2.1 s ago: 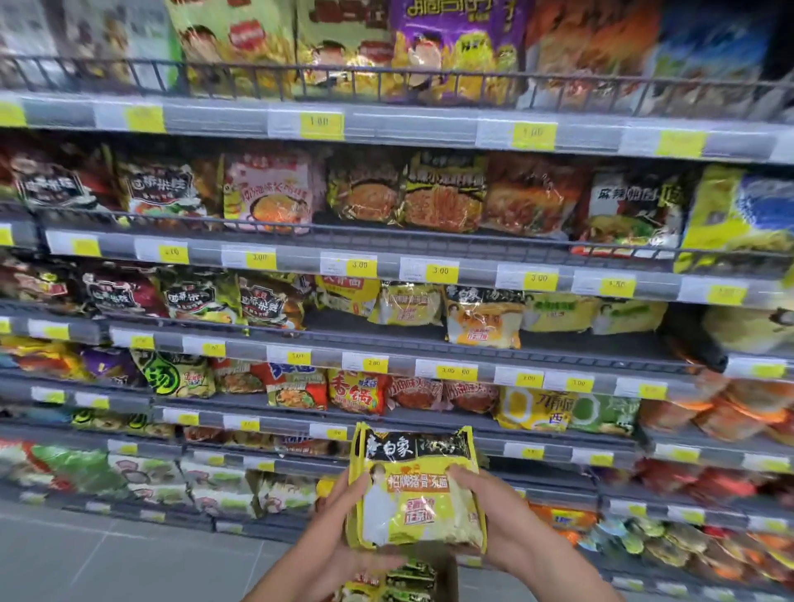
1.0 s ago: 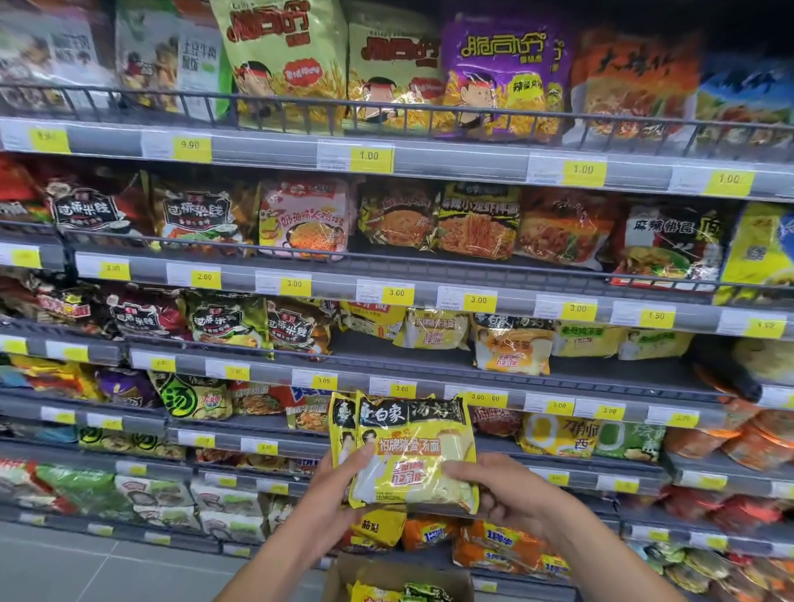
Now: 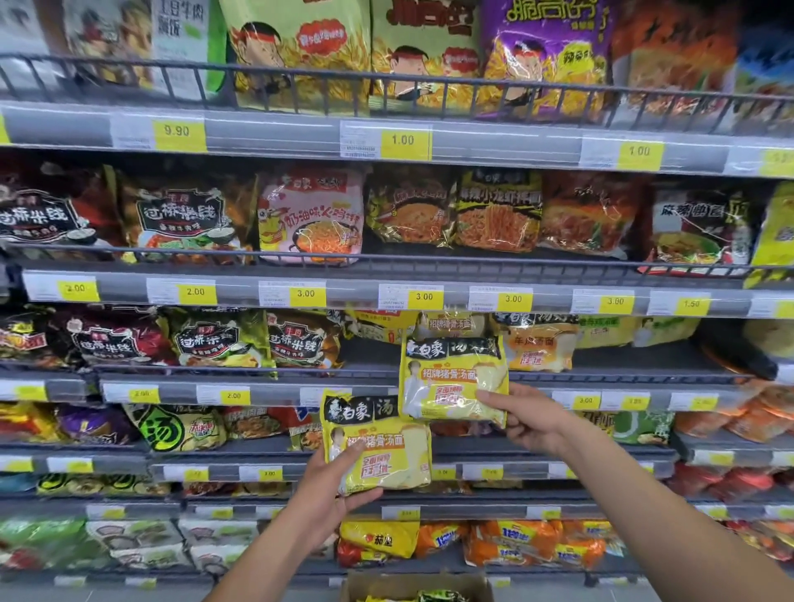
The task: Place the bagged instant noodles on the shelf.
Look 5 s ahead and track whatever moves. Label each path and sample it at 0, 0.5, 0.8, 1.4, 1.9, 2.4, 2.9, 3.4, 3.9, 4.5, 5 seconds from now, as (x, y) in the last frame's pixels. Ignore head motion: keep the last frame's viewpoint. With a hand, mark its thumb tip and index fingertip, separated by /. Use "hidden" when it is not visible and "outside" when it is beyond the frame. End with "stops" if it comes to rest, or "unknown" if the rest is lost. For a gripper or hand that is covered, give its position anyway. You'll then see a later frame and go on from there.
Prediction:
yellow pork-bone soup noodle bag with black top: (454, 377) (456, 338) (457, 340) hidden hidden hidden hidden hidden hidden hidden hidden
yellow pork-bone soup noodle bag with black top: (377, 444) (367, 443) (379, 432) (450, 364) (469, 341) (466, 342) stops
left hand: (366, 442)/(328, 436) (355, 445)/(311, 441) (369, 433)/(325, 428) (429, 394)/(428, 363) (441, 364)/(438, 333) (436, 387)/(450, 357) (440, 391)/(449, 357) (439, 422)/(444, 379) (447, 489)/(440, 437) outside/(420, 549) outside/(385, 580)
right hand: (473, 395)/(482, 393) (472, 349)/(478, 349) (478, 352)/(486, 345) (482, 390)/(483, 382) (486, 361)/(512, 341) (474, 395)/(474, 361) (476, 399)/(478, 364) (487, 437)/(494, 400) (504, 497)/(511, 455) outside/(537, 564) outside/(485, 601)

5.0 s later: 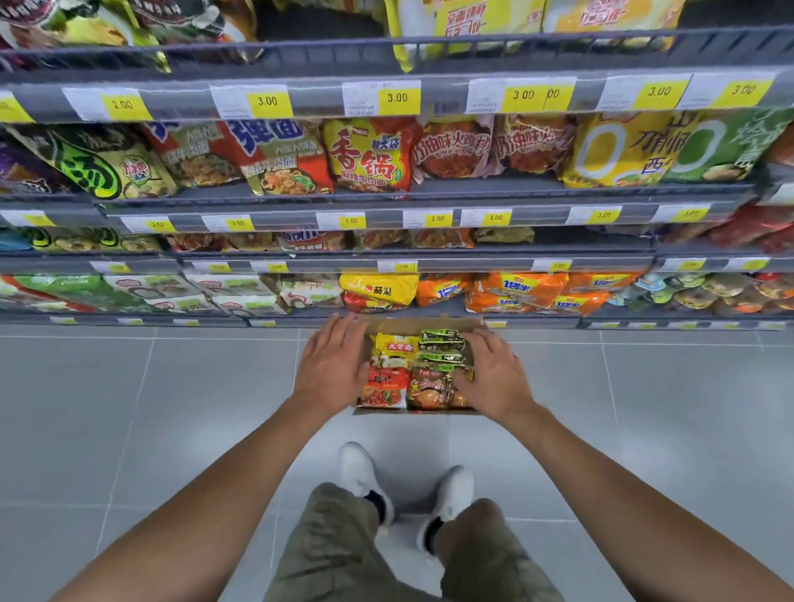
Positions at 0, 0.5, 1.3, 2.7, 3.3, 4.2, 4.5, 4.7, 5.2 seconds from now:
green-label chicken soup noodle bag: hidden hidden (453, 363) (454, 350) (561, 326) (664, 272) (679, 215) (693, 183) outside
green-label chicken soup noodle bag: hidden hidden (446, 350) (420, 333) (445, 322) (533, 292) (562, 276) (581, 255) (720, 159)
left hand: (366, 360)/(361, 317) (380, 364)/(379, 336) (445, 362)/(447, 341) (411, 338)/(407, 322) (446, 310)/(423, 293) (611, 269)/(571, 228) (594, 223)/(584, 210) (611, 199)/(605, 188) (708, 103)/(710, 150)
right hand: (453, 373)/(466, 335) (435, 375)/(445, 348) (457, 372)/(460, 370) (475, 353)/(468, 337) (597, 319)/(594, 292) (755, 196)/(721, 229) (757, 209)/(706, 225) (762, 211)/(723, 188) outside

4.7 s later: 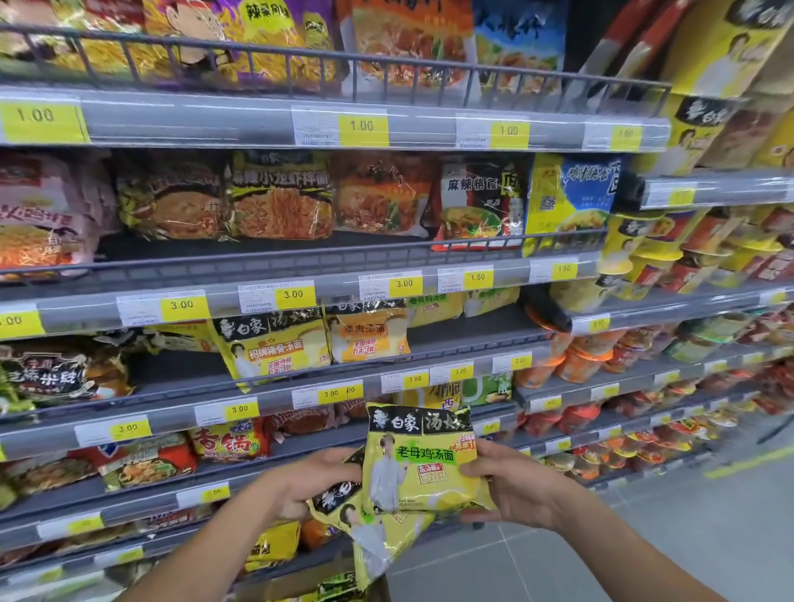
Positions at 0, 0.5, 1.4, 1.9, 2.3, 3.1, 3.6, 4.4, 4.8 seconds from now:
green-label chicken soup noodle bag: (422, 458) (476, 406) (484, 370) (450, 318) (447, 319) hidden hidden hidden hidden
green-label chicken soup noodle bag: (371, 521) (417, 442) (424, 434) (419, 446) (420, 441) (442, 322) (436, 320) (434, 320) (440, 316)
left hand: (379, 476)/(382, 462) (409, 416)/(432, 429) (452, 431)/(438, 438) (445, 453)/(429, 464) (447, 449)/(431, 456) (449, 348)/(434, 321) (453, 368)/(448, 333) (452, 376)/(446, 340) (432, 414)/(429, 375)
right hand: (455, 476)/(442, 455) (496, 427)/(490, 414) (517, 385)/(518, 388) (469, 319)/(470, 320) (472, 323)/(475, 324) (488, 338)/(487, 335) (475, 340)/(478, 323) (470, 363)/(465, 342) (453, 403)/(444, 384)

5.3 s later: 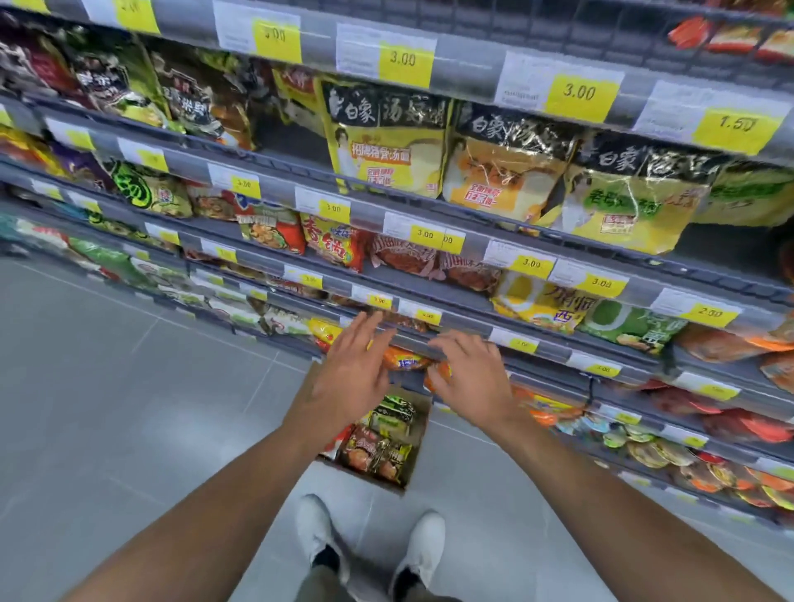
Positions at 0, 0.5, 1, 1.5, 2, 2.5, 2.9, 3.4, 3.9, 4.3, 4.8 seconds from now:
green-label chicken soup noodle bag: hidden (388, 400) (388, 400) (388, 400) (386, 403) (384, 406) (384, 405) (382, 393) (397, 365) (514, 358) outside
green-label chicken soup noodle bag: hidden (379, 414) (379, 414) (379, 414) (376, 416) (373, 416) (374, 416) (364, 405) (340, 375) (422, 391) (612, 416)
left hand: (383, 369)/(392, 328) (338, 397)/(350, 367) (360, 413)/(367, 392) (359, 417)/(365, 398) (374, 423)/(375, 408) (371, 423)/(376, 413) (370, 422)/(376, 414) (355, 417)/(360, 406) (324, 399)/(336, 385) (393, 395)/(391, 369) (502, 370)/(488, 327)
right hand: (432, 370)/(433, 344) (410, 403)/(419, 386) (392, 427)/(393, 425) (401, 429)/(408, 427) (407, 414)/(413, 405) (400, 419)/(407, 406) (402, 416)/(403, 408) (397, 406)/(403, 397) (419, 380)/(426, 363) (539, 375)/(545, 369) outside

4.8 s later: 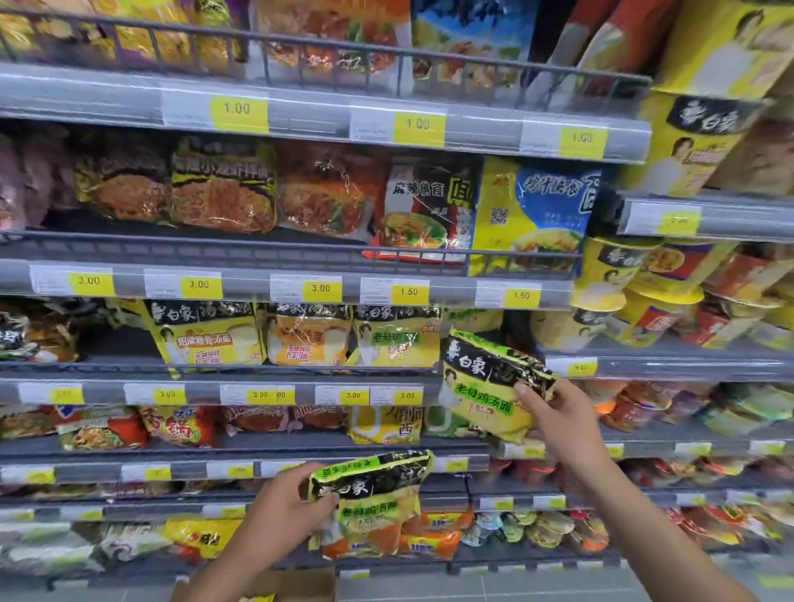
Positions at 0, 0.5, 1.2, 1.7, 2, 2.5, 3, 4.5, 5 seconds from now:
green-label chicken soup noodle bag: (494, 386) (503, 349) (477, 336) (483, 335) (483, 335) hidden hidden hidden hidden
green-label chicken soup noodle bag: (370, 499) (383, 491) (378, 501) (414, 477) (456, 424) (488, 343) (485, 338) stops
left hand: (339, 495)/(327, 459) (352, 491)/(328, 455) (344, 503)/(327, 468) (380, 476)/(370, 455) (425, 411)/(418, 412) (455, 352)/(456, 329) (464, 383)/(473, 344) (318, 497)/(303, 432) outside/(23, 595)
right hand: (517, 385)/(524, 396) (526, 327)/(551, 325) (507, 333)/(522, 319) (491, 365)/(499, 346) (494, 437)/(496, 422) (515, 353)/(514, 357) (488, 374)/(519, 333) (321, 489)/(350, 424) outside/(192, 530)

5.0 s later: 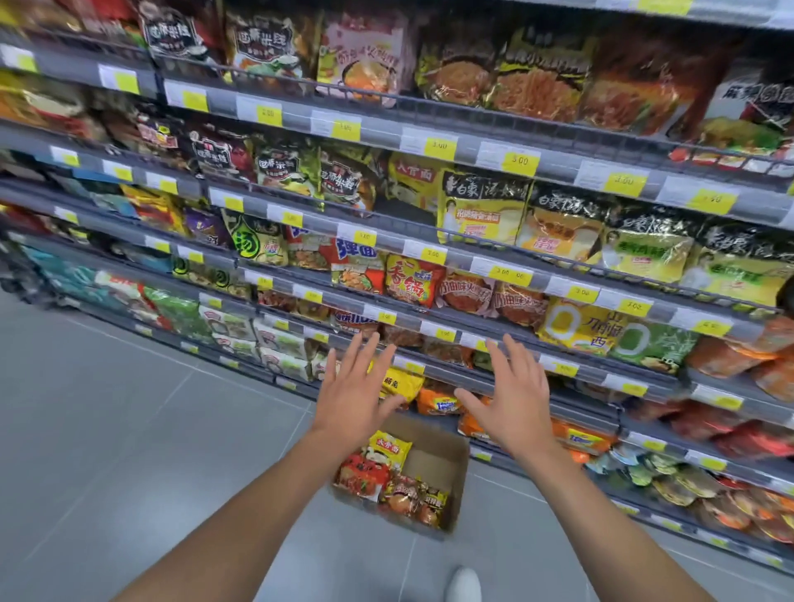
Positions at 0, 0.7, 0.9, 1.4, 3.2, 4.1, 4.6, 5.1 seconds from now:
bright yellow big-bone noodle bag: (388, 451) (388, 451) (388, 451) (388, 451) (383, 451) (424, 459) (428, 457) (442, 442)
bright yellow big-bone noodle bag: hidden hidden hidden hidden hidden (381, 448) (388, 444) (389, 416)
left hand: (403, 390)/(389, 341) (387, 383)/(374, 345) (389, 381)/(382, 344) (381, 415)/(381, 382) (368, 426)/(365, 438) (378, 454)/(372, 449) (381, 445)/(380, 438) (370, 423)/(373, 409)
right hand: (457, 385)/(489, 339) (438, 381)/(463, 342) (438, 379)/(462, 344) (426, 422)/(444, 396) (384, 454)/(388, 451) (425, 465)/(429, 456) (429, 463)/(432, 453) (444, 448)/(448, 441)

